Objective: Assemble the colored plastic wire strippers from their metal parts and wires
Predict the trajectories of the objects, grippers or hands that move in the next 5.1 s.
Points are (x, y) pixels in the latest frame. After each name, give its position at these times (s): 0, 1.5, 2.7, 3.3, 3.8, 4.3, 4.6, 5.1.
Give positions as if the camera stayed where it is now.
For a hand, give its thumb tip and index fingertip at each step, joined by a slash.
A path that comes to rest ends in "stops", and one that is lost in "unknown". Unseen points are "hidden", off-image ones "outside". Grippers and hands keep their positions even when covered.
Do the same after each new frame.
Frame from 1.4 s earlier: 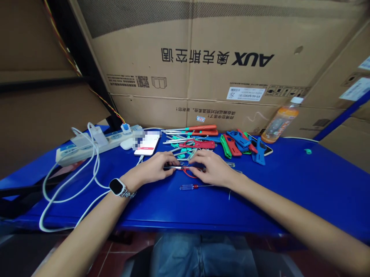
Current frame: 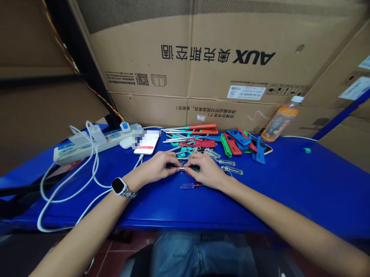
red plastic tool body with metal tube: (188, 169) (205, 171) (206, 171) (207, 170) (207, 170) (207, 170) (207, 170) (201, 172)
red plastic cover shell: (201, 143) (201, 143) (201, 143) (199, 142) (200, 143) (200, 158) (201, 163) (200, 169)
left hand: (180, 169)/(184, 170) (189, 168)/(193, 163) (193, 170)/(195, 170) (188, 145)/(191, 145) (185, 147)/(191, 141) (189, 157)/(191, 152) (186, 165)/(187, 161) (184, 170)/(185, 167)
right hand: (186, 169)/(185, 171) (206, 160)/(201, 162) (209, 165)/(207, 169) (199, 144)/(199, 141) (200, 147)/(197, 144) (204, 167)/(201, 153) (204, 171)/(201, 161) (204, 175)/(201, 167)

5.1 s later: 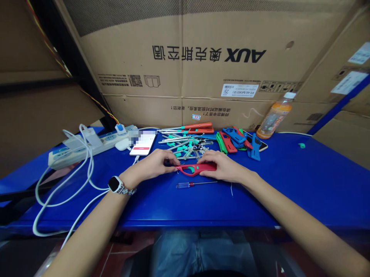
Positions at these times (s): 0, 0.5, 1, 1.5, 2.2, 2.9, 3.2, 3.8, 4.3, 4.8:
red plastic tool body with metal tube: (193, 171) (193, 171) (194, 167) (193, 161) (194, 148) (163, 142) (166, 142) (179, 148) (177, 150) (176, 151)
red plastic cover shell: (197, 168) (197, 168) (195, 165) (194, 160) hidden hidden hidden hidden hidden hidden
small green plastic collar: hidden hidden hidden hidden hidden hidden (188, 145) (215, 136) (211, 137) (211, 140)
left hand: (179, 169)/(181, 167) (180, 170)/(181, 168) (180, 165)/(179, 164) (180, 160)/(181, 160) (185, 136)/(186, 143) (175, 143)/(173, 150) (177, 143)/(174, 149) (181, 151)/(175, 159) stops
right hand: (200, 174)/(197, 166) (200, 174)/(198, 168) (201, 172)/(198, 165) (198, 167)/(199, 166) (197, 154)/(200, 164) (177, 155)/(178, 155) (183, 148)/(186, 149) (215, 129)/(215, 134) (212, 133)/(213, 135) (210, 135)/(214, 140)

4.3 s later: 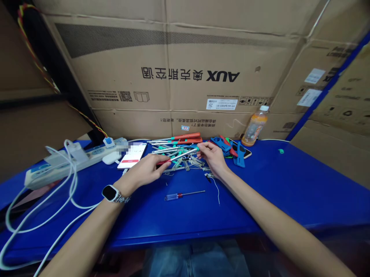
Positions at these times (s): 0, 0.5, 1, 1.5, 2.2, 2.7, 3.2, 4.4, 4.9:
red plastic tool body with metal tube: (162, 163) (162, 164) (165, 163) (170, 163) (171, 166) (172, 166) (171, 161) (173, 171) (171, 169)
small green plastic collar: (198, 148) (198, 150) (198, 151) (180, 157) (177, 163) (175, 164) (156, 138) hidden hidden
left hand: (171, 163)/(165, 171) (172, 164)/(167, 170) (172, 164)/(169, 171) (178, 165)/(177, 152) (174, 168)/(178, 149) (176, 170)/(182, 155) (161, 134)/(166, 143) (176, 174)/(177, 169) (170, 172)/(171, 167)
right hand: (198, 144)/(200, 146) (197, 146)/(201, 150) (198, 148)/(203, 152) (181, 157)/(182, 156) (176, 163)/(181, 161) (175, 165)/(180, 163) (170, 167)/(174, 173) (180, 171)/(182, 167) (176, 197)/(180, 195)

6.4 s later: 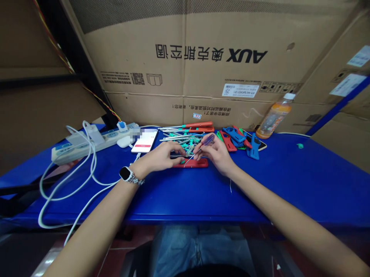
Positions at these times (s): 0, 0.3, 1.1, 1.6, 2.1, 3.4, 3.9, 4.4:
small screwdriver with clear handle: (200, 149) (208, 143) (210, 141) (209, 141) (210, 140) (196, 141) (200, 139) (200, 139)
left hand: (184, 159)/(186, 158) (188, 170)/(189, 165) (192, 157)/(190, 161) (191, 157)/(190, 161) (199, 167)/(196, 161) (206, 134)/(199, 134) (205, 132)/(206, 132) (203, 132)/(207, 133)
right hand: (200, 146)/(204, 142) (210, 141)/(214, 136) (208, 139)/(214, 136) (207, 138)/(213, 137) (206, 137)/(211, 138) (192, 145)/(194, 142) (195, 143)/(197, 145) (197, 143)/(195, 147)

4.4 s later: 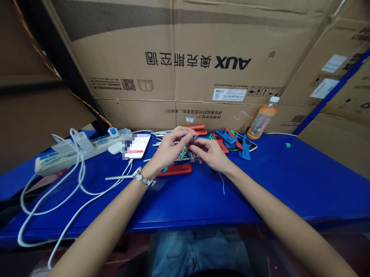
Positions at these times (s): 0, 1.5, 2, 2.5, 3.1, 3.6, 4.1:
left hand: (194, 136)/(198, 136) (200, 139)/(198, 135) (197, 140)/(202, 140) (199, 138)/(197, 141) (185, 148)/(184, 150) (192, 171)/(189, 170) (192, 172)/(189, 170)
right hand: (188, 147)/(188, 151) (186, 148)/(196, 149) (189, 149)/(186, 149) (185, 148)/(185, 143) (185, 147)/(195, 144) (189, 141)/(183, 139) (185, 139)/(190, 137)

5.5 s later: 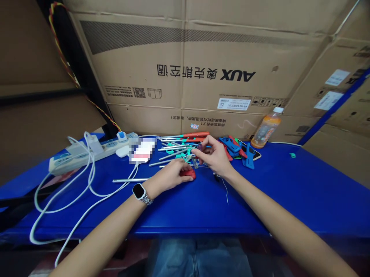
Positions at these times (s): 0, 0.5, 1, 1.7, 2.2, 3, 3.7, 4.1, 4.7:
red plastic tool body with metal tube: (186, 175) (181, 176) (193, 155) (192, 133) (195, 131) (195, 131) (195, 131) (193, 129) (189, 132)
small screwdriver with clear handle: (198, 156) (209, 176) stops
blue plastic handle shell: hidden hidden hidden hidden hidden (198, 144) (198, 143) (198, 142) (205, 134)
left hand: (196, 178)/(194, 175) (182, 182)/(180, 174) (193, 160)/(196, 155) (182, 135)/(183, 136) (183, 139)/(184, 141) (183, 135)/(184, 136) (182, 136)/(184, 137) stops
right hand: (192, 151)/(202, 149) (196, 166)/(200, 169) (192, 159)/(190, 149) (197, 134)/(198, 133) (206, 147)/(206, 146) (205, 149)/(206, 144) (204, 146)/(202, 142) (204, 146)/(203, 141) (206, 141)/(209, 136)

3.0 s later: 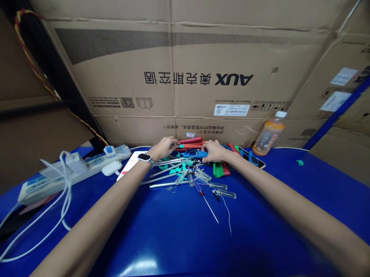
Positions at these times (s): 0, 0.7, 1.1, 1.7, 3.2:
red plastic tool body with metal tube: (190, 141) (190, 141) (188, 140) (184, 143) (184, 147)
blue plastic handle shell: (195, 155) (195, 153) (196, 152) (202, 143) (198, 197)
left hand: (178, 146)/(180, 146) (177, 146)/(180, 147) (176, 147)/(178, 148) (177, 149)/(179, 150) (184, 197)/(186, 186)
right hand: (203, 160)/(204, 154) (202, 157)/(200, 152) (202, 157)/(201, 150) (204, 151)/(206, 146) (193, 170)/(198, 174)

